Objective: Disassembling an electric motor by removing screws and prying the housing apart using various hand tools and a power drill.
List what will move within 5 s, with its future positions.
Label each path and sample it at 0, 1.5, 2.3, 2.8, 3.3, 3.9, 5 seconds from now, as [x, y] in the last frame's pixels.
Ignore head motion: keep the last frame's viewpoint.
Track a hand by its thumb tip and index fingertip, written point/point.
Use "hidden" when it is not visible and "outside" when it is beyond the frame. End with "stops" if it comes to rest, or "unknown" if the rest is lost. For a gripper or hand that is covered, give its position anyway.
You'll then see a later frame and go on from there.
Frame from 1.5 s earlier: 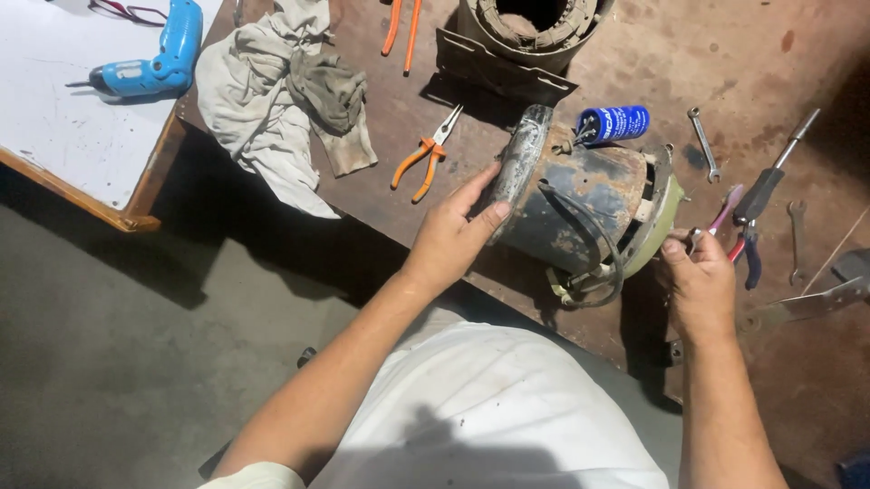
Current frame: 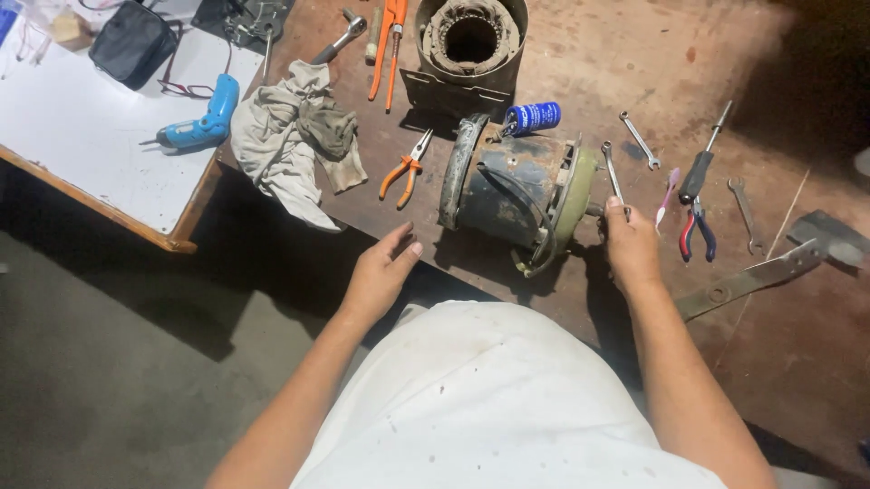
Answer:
rusty electric motor with green end cap: [517, 194] [516, 182] [522, 184] [522, 185] [519, 174] [523, 191] [514, 200]
left hand: [419, 243]/[410, 221] [457, 134]/[477, 116] [455, 153]/[472, 123] [460, 147]/[473, 119] [478, 118]/[486, 81] [489, 104]/[498, 78] [468, 117]/[474, 94]
right hand: [614, 202]/[607, 221] [580, 261]/[595, 255] [584, 258]/[596, 253] [634, 238]/[607, 256] [601, 244]/[614, 232] [584, 238]/[584, 261] [604, 227]/[595, 234]

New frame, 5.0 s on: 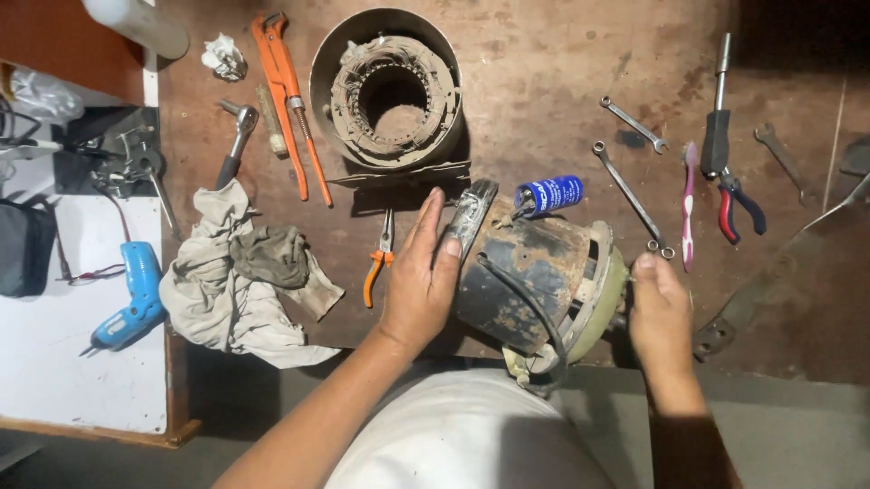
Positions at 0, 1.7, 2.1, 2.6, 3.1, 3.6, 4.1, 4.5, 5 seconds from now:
rusty electric motor with green end cap: [533, 278] [540, 264] [540, 264] [540, 264] [540, 264] [540, 264] [516, 285] [507, 277] [509, 274]
blue cordless screwdriver: [139, 306] [119, 308] [148, 376] [317, 378] [371, 394] [489, 346] [668, 224] [649, 208] [629, 220]
left hand: [449, 241]/[439, 191] [158, 320]/[139, 295] [182, 388]/[179, 362] [326, 392]/[341, 373] [372, 409]/[388, 397] [530, 433]/[527, 402] [457, 270]/[451, 245] [455, 255]/[445, 228] [451, 262]/[452, 234]
right hand: [644, 261]/[631, 260] [456, 313]/[470, 292] [234, 347]/[268, 299] [310, 308]/[322, 297] [375, 280]/[397, 304] [517, 393]/[516, 341] [615, 255]/[639, 229] [594, 237]/[626, 210] [592, 254]/[620, 223]

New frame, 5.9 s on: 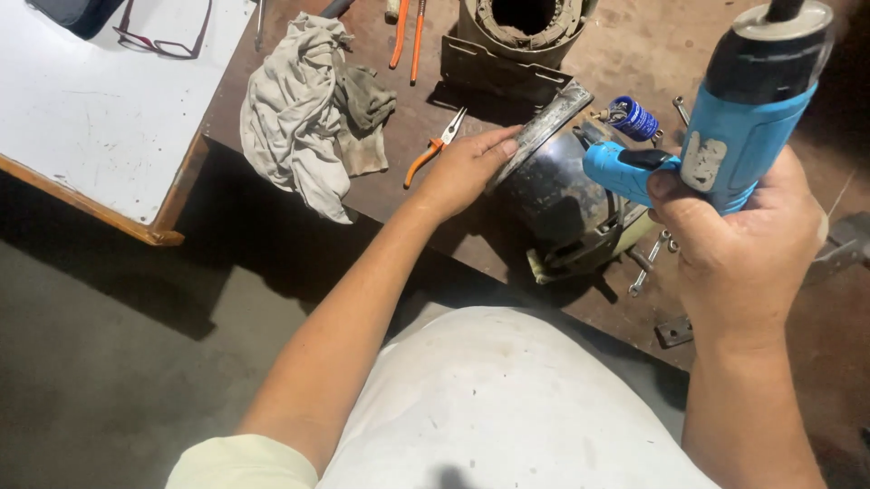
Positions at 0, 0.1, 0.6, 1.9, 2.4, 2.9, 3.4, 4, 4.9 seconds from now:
rusty electric motor with green end cap: [564, 190] [565, 189] [558, 182] [564, 183] [568, 179] [558, 174] [557, 172] [544, 212] [525, 245]
blue cordless screwdriver: [720, 143] [696, 151] [609, 212] [635, 122] [622, 102] [615, 118] [623, 135] [670, 126] [630, 112]
left hand: [512, 143]/[522, 128] [513, 144]/[523, 127] [514, 141]/[526, 124] [538, 117]/[547, 111] [541, 114]/[552, 115] [543, 114]/[549, 113] [539, 116]/[546, 113] [517, 155]/[514, 122] [486, 189]/[480, 161]
right hand: [662, 185]/[689, 159] [639, 193]/[669, 171] [563, 229]/[602, 218] [590, 134]/[622, 126] [593, 115]/[626, 119] [591, 126]/[622, 127] [593, 134]/[625, 146] [632, 130]/[654, 140] [614, 134]/[633, 142]

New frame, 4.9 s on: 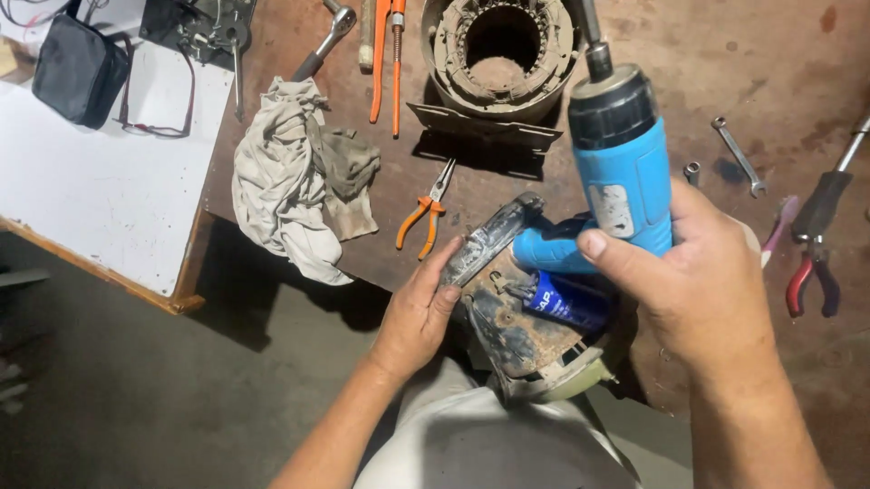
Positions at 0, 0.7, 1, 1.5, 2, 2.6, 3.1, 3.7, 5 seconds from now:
rusty electric motor with green end cap: [527, 310] [529, 307] [529, 306] [526, 305] [520, 309] [503, 319] [509, 320] [513, 326] [500, 327]
blue cordless screwdriver: [614, 204] [632, 200] [611, 210] [598, 224] [602, 218] [621, 211] [617, 233] [618, 234] [638, 235]
left hand: [454, 288]/[457, 241] [455, 286]/[457, 242] [456, 287]/[457, 244] [456, 283]/[458, 239] [453, 282]/[458, 237] [430, 305]/[436, 257] [447, 301]/[434, 259] [435, 321]/[428, 277] [426, 323]/[422, 283]
right hand: [592, 238]/[624, 235] [602, 231]/[633, 220] [585, 247]/[604, 218] [568, 263]/[602, 231] [565, 255]/[610, 233] [579, 241]/[630, 251] [579, 262]/[611, 251] [591, 261]/[609, 244] [602, 274]/[628, 264]

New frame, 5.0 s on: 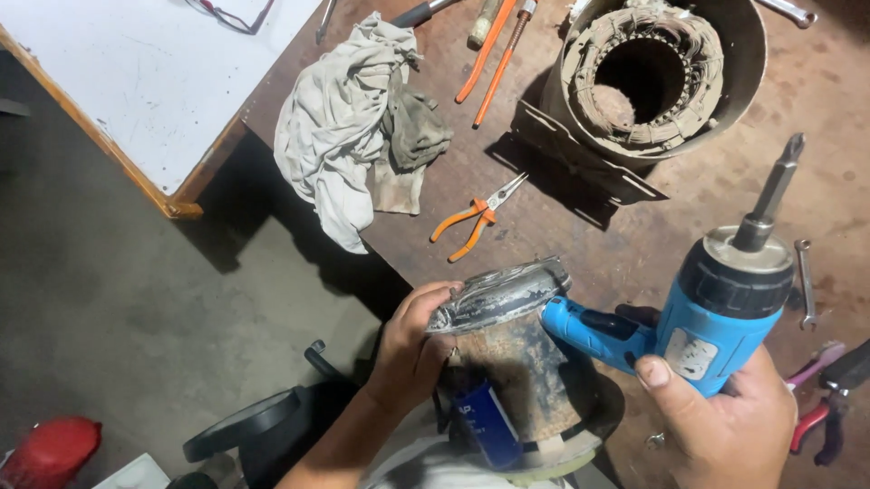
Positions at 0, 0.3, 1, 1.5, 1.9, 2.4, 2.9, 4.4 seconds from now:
rusty electric motor with green end cap: [519, 369] [515, 374] [509, 378] [498, 376] [497, 375] [494, 378] [498, 381] [511, 374]
blue cordless screwdriver: [700, 333] [687, 339] [691, 311] [666, 339] [637, 359] [614, 375] [639, 359] [703, 444]
left hand: [446, 337]/[450, 291] [452, 335]/[454, 286] [435, 340]/[442, 288] [417, 344]/[430, 295] [423, 344]/[434, 292] [423, 344]/[436, 292] [425, 343]/[436, 290] [450, 335]/[451, 281]
right hand: [649, 358]/[673, 355] [634, 366]/[660, 363] [641, 336]/[676, 349] [619, 364]/[641, 359] [589, 385]/[618, 349] [572, 406]/[612, 361] [581, 389]/[619, 367] [609, 466]/[651, 421]

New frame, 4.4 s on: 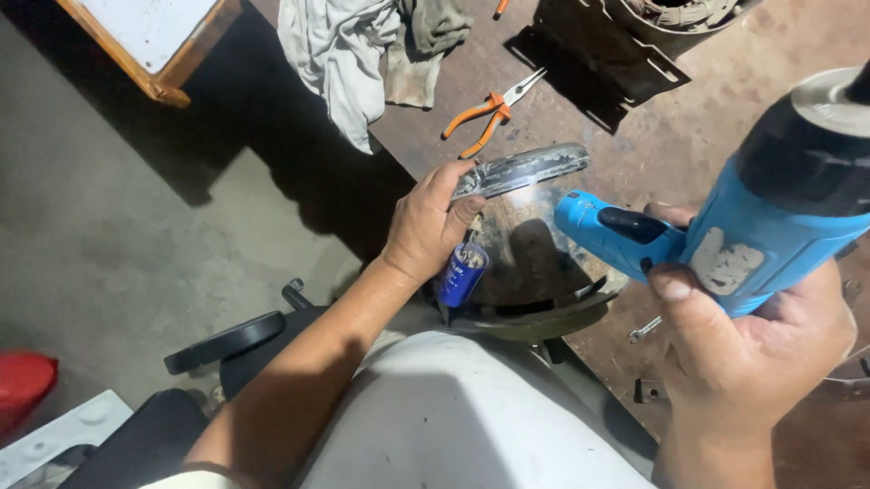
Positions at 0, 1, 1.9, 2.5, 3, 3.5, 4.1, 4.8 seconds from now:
rusty electric motor with green end cap: [530, 247] [525, 244] [542, 258] [577, 243] [528, 215] [675, 120] outside outside
blue cordless screwdriver: [741, 238] [689, 230] [658, 227] stops
left hand: [478, 201]/[472, 164] [474, 193]/[468, 166] [501, 188]/[517, 151] [596, 178]/[529, 142] [536, 103]/[456, 90] outside outside outside
right hand: [656, 262]/[693, 227] [682, 230]/[687, 243] [542, 332]/[532, 323] unknown

